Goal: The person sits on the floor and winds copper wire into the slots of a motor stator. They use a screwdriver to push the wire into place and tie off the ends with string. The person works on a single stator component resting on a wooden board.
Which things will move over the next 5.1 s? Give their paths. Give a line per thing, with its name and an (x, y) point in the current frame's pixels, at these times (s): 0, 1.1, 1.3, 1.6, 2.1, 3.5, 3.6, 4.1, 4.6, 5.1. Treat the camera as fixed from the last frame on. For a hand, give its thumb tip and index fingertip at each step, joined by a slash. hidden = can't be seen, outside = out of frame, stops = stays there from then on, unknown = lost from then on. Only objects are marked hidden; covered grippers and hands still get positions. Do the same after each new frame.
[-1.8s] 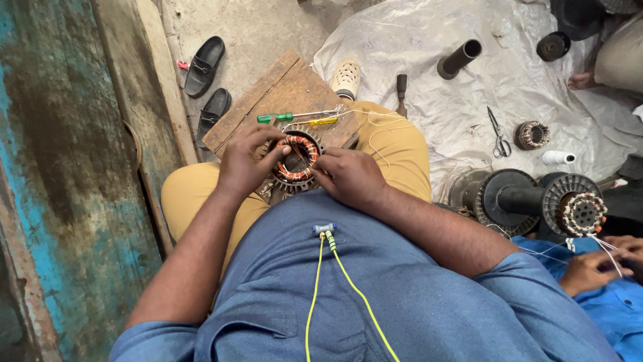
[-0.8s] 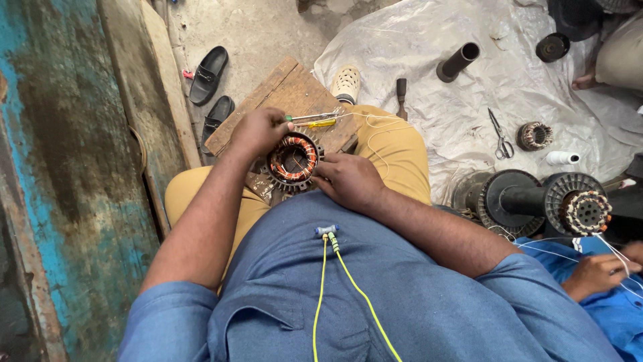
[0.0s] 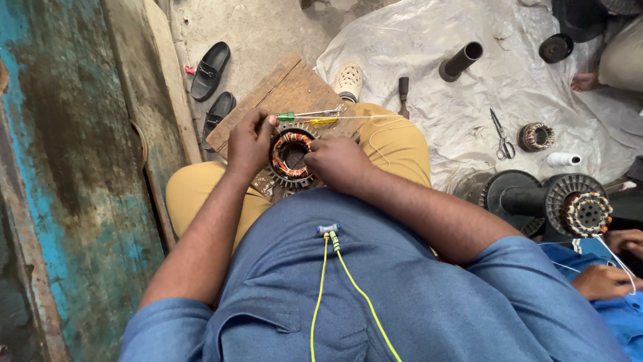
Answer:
motor stator with copper windings: (293, 155) (292, 160) (292, 160) (293, 161) (295, 159) (301, 165) stops
left hand: (272, 119)/(271, 122) (272, 120)/(272, 124) (273, 120)/(273, 124) (274, 121)/(274, 124) (275, 121)/(275, 123) (249, 137)/(252, 141) (250, 138)/(253, 143) stops
right hand: (314, 169)/(318, 168) (300, 158)/(303, 154) (298, 157)/(302, 153) (302, 156)/(302, 152) (310, 151)/(309, 147) (311, 162)/(318, 162) (308, 164)/(317, 164) (305, 163)/(315, 162) (302, 165)/(306, 163) (304, 161)/(313, 158)

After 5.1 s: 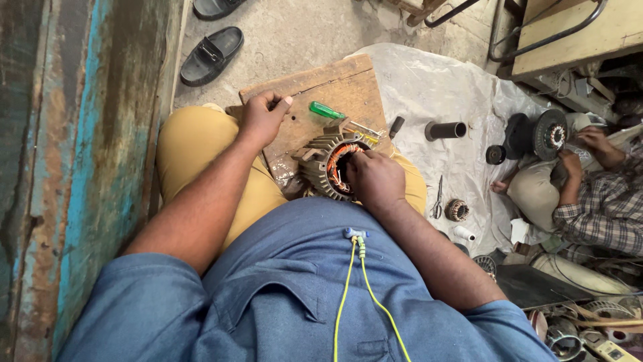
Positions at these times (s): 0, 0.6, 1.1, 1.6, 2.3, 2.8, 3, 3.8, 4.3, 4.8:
left hand: (290, 100)/(287, 108) (291, 100)/(287, 108) (292, 100)/(288, 108) (292, 100)/(288, 108) (293, 99)/(290, 107) (292, 99)/(289, 106) (292, 99)/(289, 107) (292, 100)/(289, 107) (305, 105)/(300, 105) (337, 149)/(345, 136)

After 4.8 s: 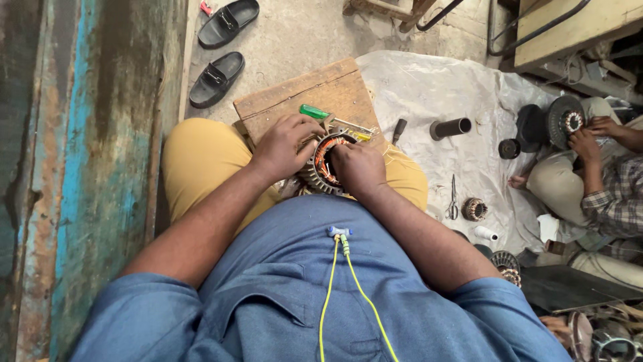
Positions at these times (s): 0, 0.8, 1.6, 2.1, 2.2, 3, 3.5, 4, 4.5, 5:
yellow-handled screwdriver: (357, 135) (357, 135) (357, 135) (357, 135) (357, 135) (352, 130) (351, 135) (360, 141) (362, 121) (340, 135)
left hand: (314, 144)/(320, 131) (271, 108)/(274, 118) (276, 110)/(278, 119) (278, 111)/(278, 119) (278, 111)/(278, 118) (277, 115)/(274, 119) (281, 116)/(278, 121) (284, 118)/(280, 122) (296, 143)/(295, 133) (321, 184)/(312, 149)
right hand: (335, 157)/(341, 161) (332, 162)/(341, 163) (328, 159)/(334, 162) (330, 159)/(334, 161) (329, 159)/(334, 161) (371, 142)/(367, 133) (363, 142)/(362, 134) (369, 149)/(370, 140) (380, 129)/(372, 116) (348, 143)/(339, 129)

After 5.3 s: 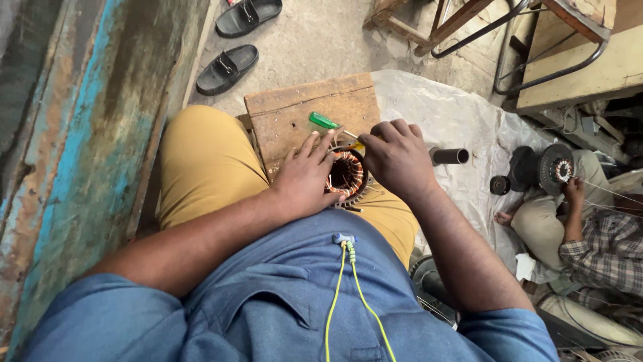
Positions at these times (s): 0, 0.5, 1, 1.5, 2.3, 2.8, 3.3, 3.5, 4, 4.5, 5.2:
yellow-handled screwdriver: (355, 147) (353, 145) (355, 144) (356, 140) (360, 139) stops
left hand: (341, 200)/(330, 154) (332, 187)/(335, 150) (326, 158)/(327, 138) (329, 159)/(331, 133) stops
right hand: (367, 155)/(362, 139) (369, 149)/(364, 138) (372, 149)/(367, 137) (372, 148)/(367, 135) (377, 145)/(373, 133) (378, 149)/(374, 136) (388, 148)/(382, 136) (386, 148)/(382, 135) stops

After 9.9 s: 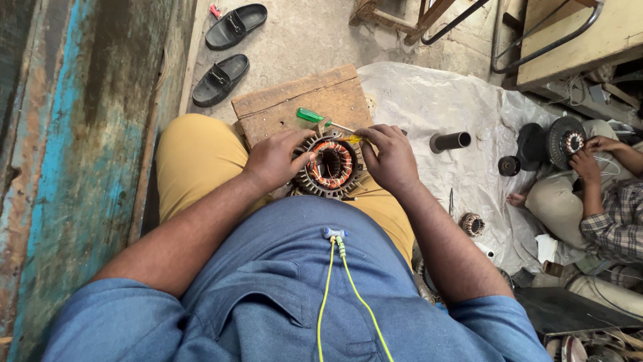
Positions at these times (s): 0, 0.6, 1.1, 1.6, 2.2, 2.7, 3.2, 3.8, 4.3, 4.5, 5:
left hand: (314, 157)/(312, 132) (314, 156)/(312, 132) (313, 155)/(312, 130) (313, 154)/(311, 130) (323, 142)/(316, 131) (315, 143)/(321, 134) stops

